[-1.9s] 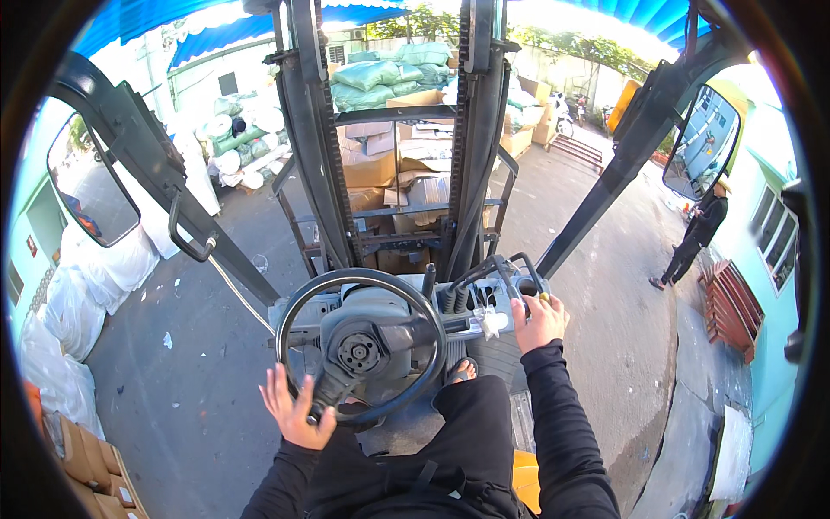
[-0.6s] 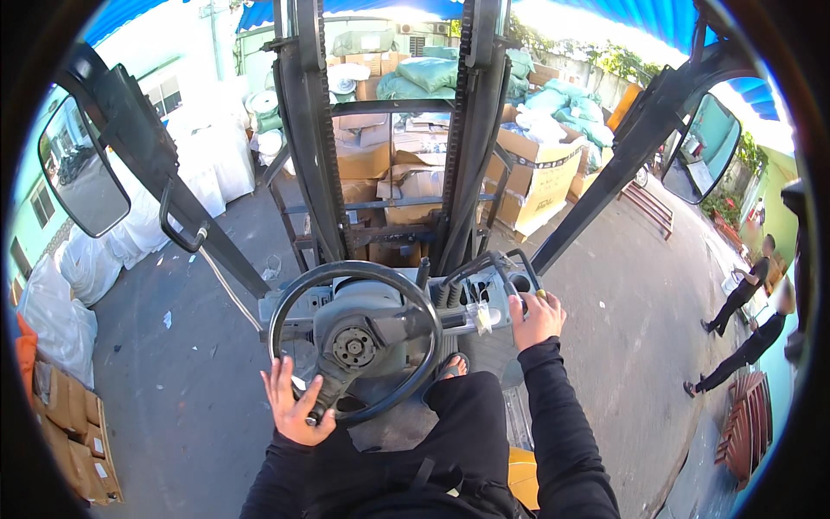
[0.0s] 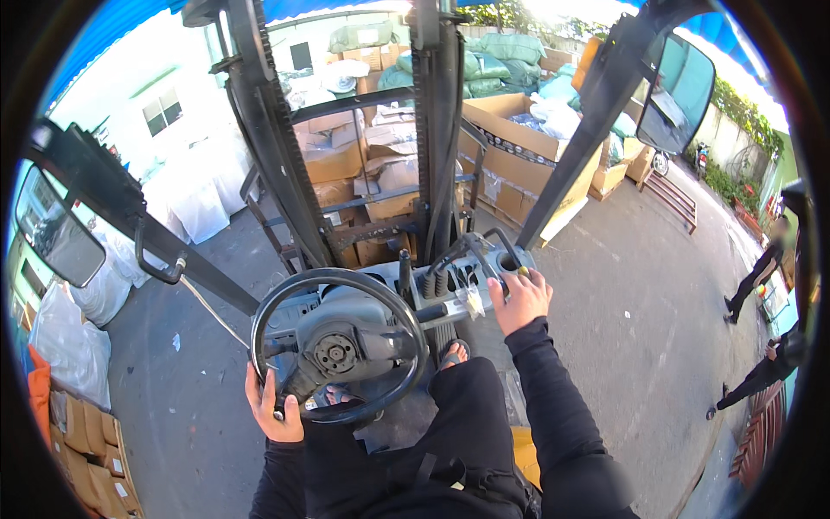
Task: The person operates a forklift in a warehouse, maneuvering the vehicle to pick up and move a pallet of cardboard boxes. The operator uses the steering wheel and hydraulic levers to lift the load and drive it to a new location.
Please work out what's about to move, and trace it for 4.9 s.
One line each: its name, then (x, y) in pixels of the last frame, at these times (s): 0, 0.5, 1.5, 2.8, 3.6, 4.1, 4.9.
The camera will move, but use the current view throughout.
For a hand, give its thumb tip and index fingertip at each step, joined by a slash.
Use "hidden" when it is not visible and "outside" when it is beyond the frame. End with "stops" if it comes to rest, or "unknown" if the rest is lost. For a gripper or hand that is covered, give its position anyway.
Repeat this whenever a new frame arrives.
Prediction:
black steering wheel: (337, 346) (353, 343) (373, 302) (371, 300) (387, 306) (403, 288) (412, 296)
yellow and black forklift: (393, 288) (408, 281) (434, 251) (434, 246) (395, 261) (372, 252) (434, 238)
pallet of cardboard boxes: (363, 175) (377, 173) (408, 164) (419, 164) (363, 161) (331, 188) (385, 163)
black direction lever: (432, 313) (432, 313) (421, 297) (497, 243) stops
left hand: (290, 397)/(271, 370) (316, 277)/(299, 246) (415, 371)/(415, 334) (424, 347)/(428, 317) (413, 229)/(387, 207) (461, 344)/(449, 315) (491, 320)/(489, 297)
right hand: (494, 283)/(504, 276) (499, 273)/(509, 269) (453, 300)/(457, 296) (481, 235)/(487, 231) (506, 240)/(508, 230) (511, 219)/(517, 211) (512, 224)/(514, 214)

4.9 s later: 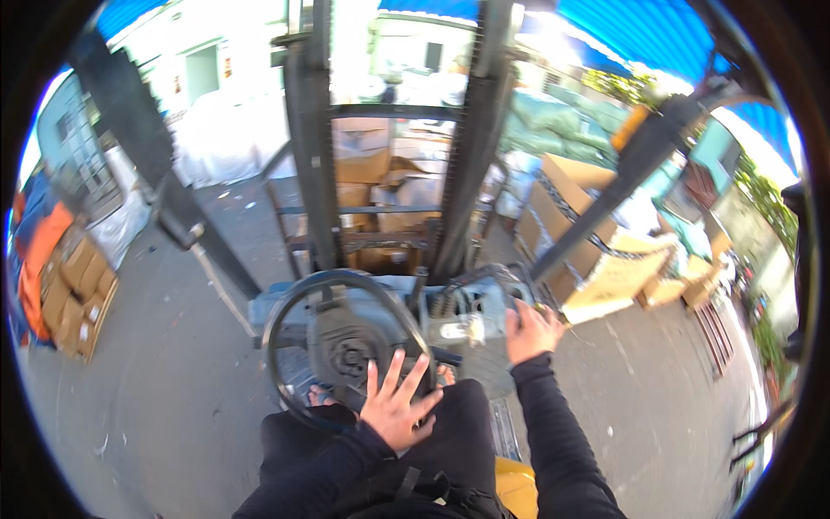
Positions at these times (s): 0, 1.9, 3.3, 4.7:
black steering wheel: (349, 354) (445, 359) (463, 347) (386, 344)
yellow and black forklift: (409, 296) (532, 323) (498, 300) (436, 299)
pallet of cardboard boxes: (386, 186) (549, 238) (478, 199) (428, 209)
left hand: (427, 419)/(437, 394) (465, 260)/(475, 244) (478, 277)/(487, 259) (465, 365)/(473, 351)
right hand: (510, 314)/(519, 302) (547, 298)/(555, 295) (555, 294)/(559, 287) (517, 317)/(527, 309)

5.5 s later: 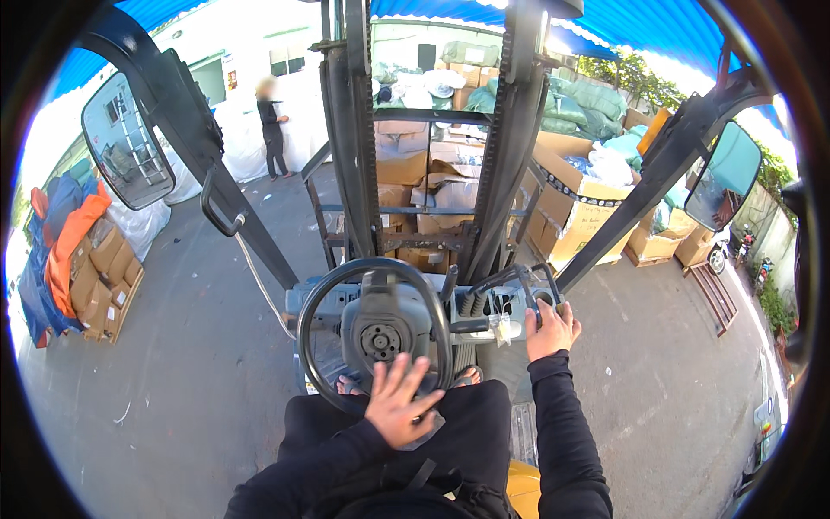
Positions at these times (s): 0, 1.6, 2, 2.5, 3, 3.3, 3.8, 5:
black steering wheel: (377, 340) (378, 336) (356, 316) (418, 330) (404, 330) (410, 325) (423, 317) (418, 299)
yellow and black forklift: (434, 292) (457, 299) (451, 279) (472, 293) (465, 295) (442, 285) (441, 278) (427, 263)
pallet of cardboard boxes: (425, 186) (480, 213) (466, 197) (498, 223) (482, 221) (447, 208) (410, 203) (391, 189)
left hand: (429, 416)/(437, 395) (396, 286)/(402, 271) (296, 294)/(291, 281) (448, 333)/(458, 316) (432, 384)/(432, 361) (381, 370)/(374, 348) (390, 346)/(382, 323) (388, 297)/(372, 273)
right hand: (529, 312)/(541, 303) (495, 305)/(508, 295) (500, 289)/(512, 279) (497, 292)/(506, 284) (506, 297)/(513, 288) (516, 293)/(523, 283) (523, 281)/(529, 271) (514, 263)/(518, 254)

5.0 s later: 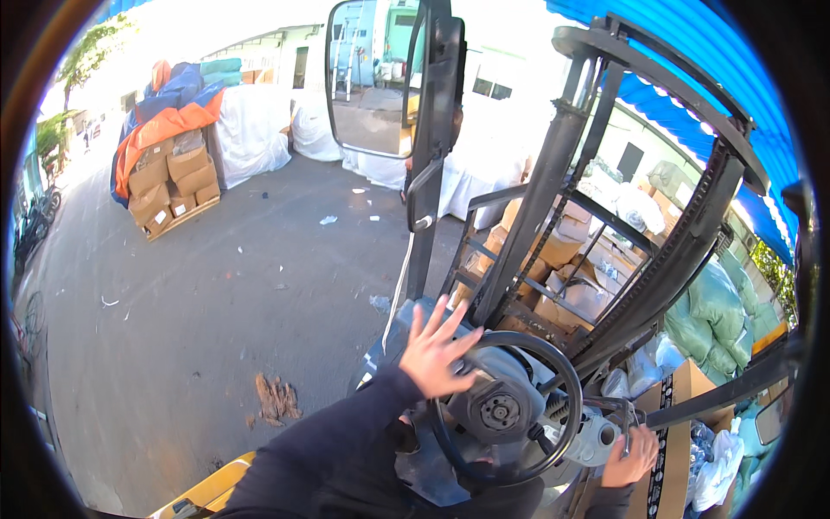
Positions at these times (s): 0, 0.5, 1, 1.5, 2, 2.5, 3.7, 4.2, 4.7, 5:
black steering wheel: (502, 409) (502, 413) (427, 474) (428, 477) (431, 496) outside hidden hidden hidden hidden
yellow and black forklift: (545, 376) (546, 374) (536, 477) (509, 442) (537, 464) (564, 501) hidden hidden hidden hidden
pallet of cardboard boxes: (571, 266) (578, 271) (617, 380) (577, 320) (610, 332) (641, 371) hidden hidden hidden hidden
left hand: (474, 379)/(482, 339) (470, 485)/(494, 454) (497, 425)/(523, 395) (341, 486)/(347, 449) (347, 493)/(344, 449) outside unknown
right hand: (619, 443)/(630, 436) (623, 445)/(626, 448) (585, 486)/(587, 488) (588, 496)/(594, 496) (590, 506)/(597, 505) outside/(615, 518) unknown

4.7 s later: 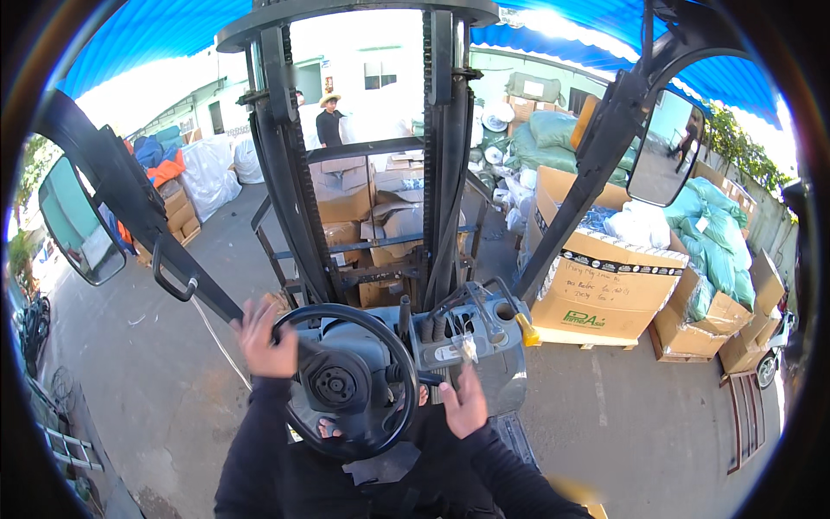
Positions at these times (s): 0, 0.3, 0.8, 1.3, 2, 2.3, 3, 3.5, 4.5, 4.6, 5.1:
black steering wheel: (337, 381) (336, 388) (330, 387) (357, 396) (351, 395) (351, 398) (353, 395) (338, 392) (277, 380) (274, 376) (272, 369)
yellow and black forklift: (393, 322) (396, 327) (426, 344) (425, 334) (404, 332) (398, 337) (395, 335) (391, 336) (326, 339) stops
pallet of cardboard boxes: (372, 217) (375, 219) (423, 230) (382, 228) (372, 231) (364, 230) (358, 232) (364, 230) (306, 243) (303, 248) (316, 250)
black direction lever: (432, 379) (427, 381) (419, 377) (430, 371) (445, 363) (449, 359) stops
left hand: (290, 337)/(284, 314) (422, 408)/(429, 393) (393, 420)/(399, 403) (440, 366)/(440, 348) (302, 349)/(283, 322) (442, 377)/(436, 349) (295, 418)/(283, 389) (272, 384)/(264, 354) (321, 359)/(327, 336) (284, 333)/(284, 309) (312, 423)/(317, 408)
right hand: (446, 381)/(460, 362) (435, 375)/(436, 368) (481, 320)/(493, 324) (507, 342)/(518, 329) (464, 344)/(454, 342) (501, 322)/(511, 311) (506, 337)/(514, 338) (490, 342)/(502, 348) (412, 358)/(430, 367) (410, 360)/(427, 370) (388, 355)/(405, 363)

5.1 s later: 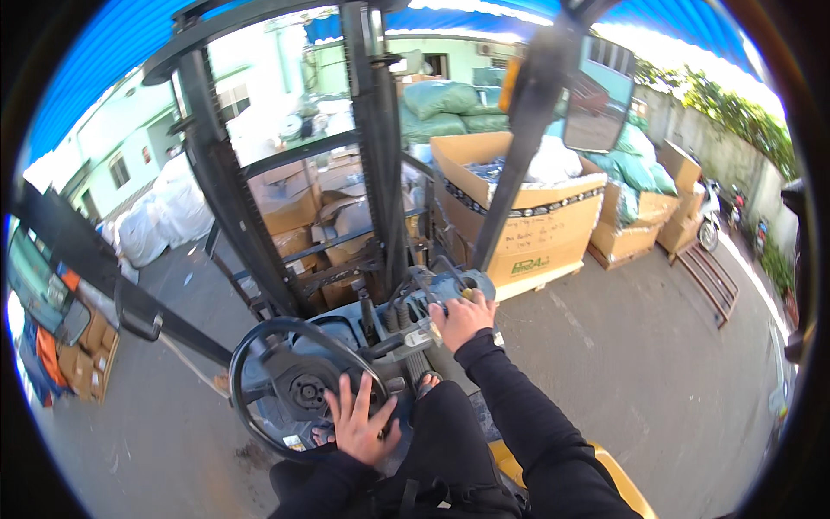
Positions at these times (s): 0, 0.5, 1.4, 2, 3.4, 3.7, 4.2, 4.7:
black steering wheel: (309, 392) (295, 374) (316, 355) (320, 332) (323, 311) (325, 309) (330, 305) (326, 299)
yellow and black forklift: (357, 320) (356, 320) (347, 313) (351, 295) (340, 278) (335, 282) (334, 278) (332, 272)
pallet of cardboard boxes: (318, 221) (339, 226) (320, 253) (330, 242) (320, 238) (314, 242) (308, 241) (309, 237)
left hand: (391, 428)/(389, 407) (253, 333)/(243, 304) (357, 336)/(357, 319) (350, 311)/(347, 299) (355, 330)/(350, 315) (305, 318)/(296, 308) (365, 298)/(364, 287) (361, 299)/(360, 290)
right hand: (435, 307)/(451, 311) (410, 307)/(425, 311) (395, 301)/(408, 303) (386, 286)/(397, 288) (370, 278)/(381, 258) (374, 275)/(386, 256) (382, 267)/(388, 248) (377, 262)/(382, 243)

